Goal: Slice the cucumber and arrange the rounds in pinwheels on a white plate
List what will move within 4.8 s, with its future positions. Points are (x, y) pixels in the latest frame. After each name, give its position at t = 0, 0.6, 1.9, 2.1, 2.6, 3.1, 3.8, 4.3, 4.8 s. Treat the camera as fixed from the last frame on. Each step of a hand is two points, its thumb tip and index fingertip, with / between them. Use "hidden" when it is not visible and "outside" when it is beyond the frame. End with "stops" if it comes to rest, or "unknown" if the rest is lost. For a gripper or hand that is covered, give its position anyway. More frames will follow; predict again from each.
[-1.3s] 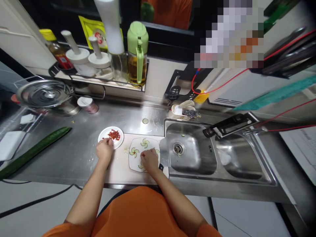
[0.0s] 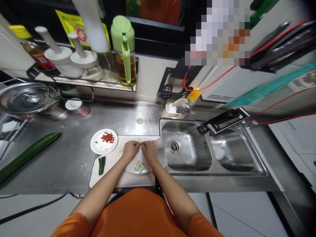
small red chili piece: hidden hidden hidden hidden hidden hidden (148, 159) (150, 158) (151, 153)
left hand: (139, 143)/(139, 148) (139, 143)/(140, 147) (123, 145)/(123, 146) (118, 146)/(118, 148) (103, 144)/(102, 143) (102, 142)/(102, 142) (145, 159)/(147, 160) (147, 157)/(149, 158) (148, 154)/(149, 154)
right hand: (143, 144)/(142, 145) (143, 144)/(141, 144) (144, 145)/(142, 146) (143, 145)/(141, 146) (144, 151)/(141, 151) (143, 157)/(142, 158) (152, 160)/(150, 158) (152, 158)/(151, 159) (153, 154)/(152, 154)

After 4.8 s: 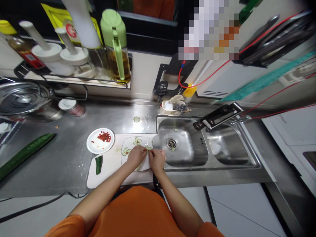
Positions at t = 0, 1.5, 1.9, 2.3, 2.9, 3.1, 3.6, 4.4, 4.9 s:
left hand: (145, 151)/(147, 151) (125, 146)/(125, 145) (105, 143)/(106, 143) (106, 142)/(107, 141) (103, 145)/(103, 143) (105, 143)/(105, 143) (101, 142)/(101, 143) (135, 154)/(133, 155) (136, 156)/(135, 158)
right hand: (150, 151)/(149, 152) (152, 152)/(150, 153) (148, 154)/(146, 154) (147, 154)/(146, 154) (147, 153)/(145, 154) (147, 154)/(145, 154) (146, 154)/(144, 154) (137, 156)/(136, 155) (138, 157)/(137, 158)

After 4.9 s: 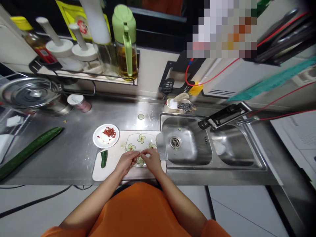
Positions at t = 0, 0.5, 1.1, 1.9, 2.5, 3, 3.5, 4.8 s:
small red chili piece: (140, 153) (141, 155) (141, 159) stops
left hand: (140, 152)/(139, 154) (140, 155)/(140, 155) (139, 159)/(139, 162) (139, 160)/(140, 162) (138, 161)/(139, 162) (125, 161)/(125, 156) (124, 161)/(122, 152) (130, 156)/(127, 149)
right hand: (142, 153)/(141, 154) (143, 154)/(142, 156) (143, 159)/(142, 161) (144, 160)/(142, 162) (145, 161)/(143, 161) (155, 161)/(151, 162) (158, 162)/(157, 158) (157, 155)/(157, 153)

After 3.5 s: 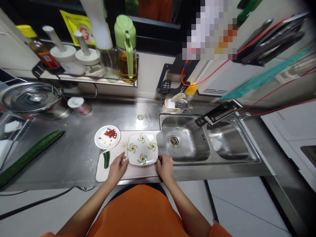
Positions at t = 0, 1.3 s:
left hand: (127, 160)/(124, 153) (132, 155)/(129, 149)
right hand: (160, 160)/(158, 156) (158, 153)/(158, 151)

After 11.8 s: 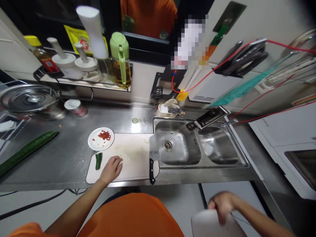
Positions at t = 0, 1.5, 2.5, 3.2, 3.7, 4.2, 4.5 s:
empty white square plate: (217, 226) (134, 121) stops
short cucumber piece: (98, 161) (98, 161) (98, 161) (105, 157) (129, 158) stops
black-handled kitchen knife: (153, 160) (153, 160) (153, 160) (152, 156) (142, 156) (139, 158) (137, 157)
left hand: (121, 164)/(123, 160) (121, 163)/(123, 159) (121, 163)/(123, 159) (108, 159)/(106, 155) (131, 161)/(131, 155) stops
right hand: (216, 210)/(211, 202) (141, 125)/(142, 121) (147, 132)/(150, 130) (151, 161)/(152, 156) (148, 169)/(146, 163) (145, 168)/(144, 167) (147, 168)/(141, 160)

